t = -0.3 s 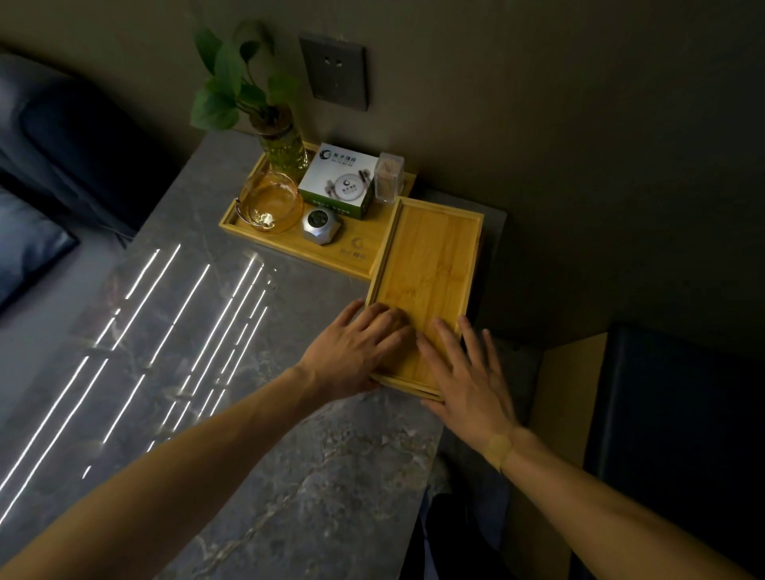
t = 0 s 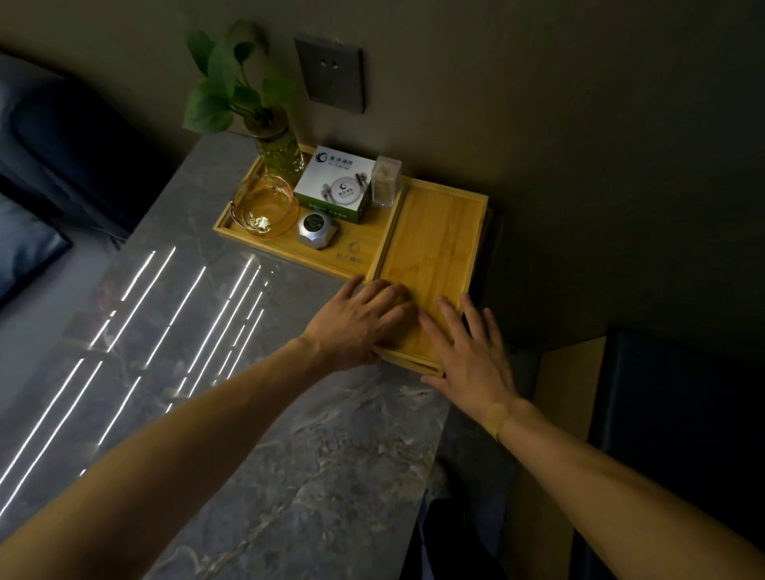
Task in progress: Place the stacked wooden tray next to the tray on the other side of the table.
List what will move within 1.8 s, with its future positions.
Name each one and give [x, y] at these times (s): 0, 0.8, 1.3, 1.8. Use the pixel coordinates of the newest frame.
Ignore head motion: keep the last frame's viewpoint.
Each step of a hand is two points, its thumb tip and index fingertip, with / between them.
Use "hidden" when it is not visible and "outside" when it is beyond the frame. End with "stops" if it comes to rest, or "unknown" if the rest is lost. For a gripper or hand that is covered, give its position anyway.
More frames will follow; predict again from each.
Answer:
left hand: [374, 361]/[410, 300] [392, 357]/[403, 276] [378, 357]/[358, 290] [374, 348]/[360, 279]
right hand: [423, 379]/[423, 309] [406, 367]/[446, 282] [417, 374]/[459, 320] [412, 372]/[465, 308]

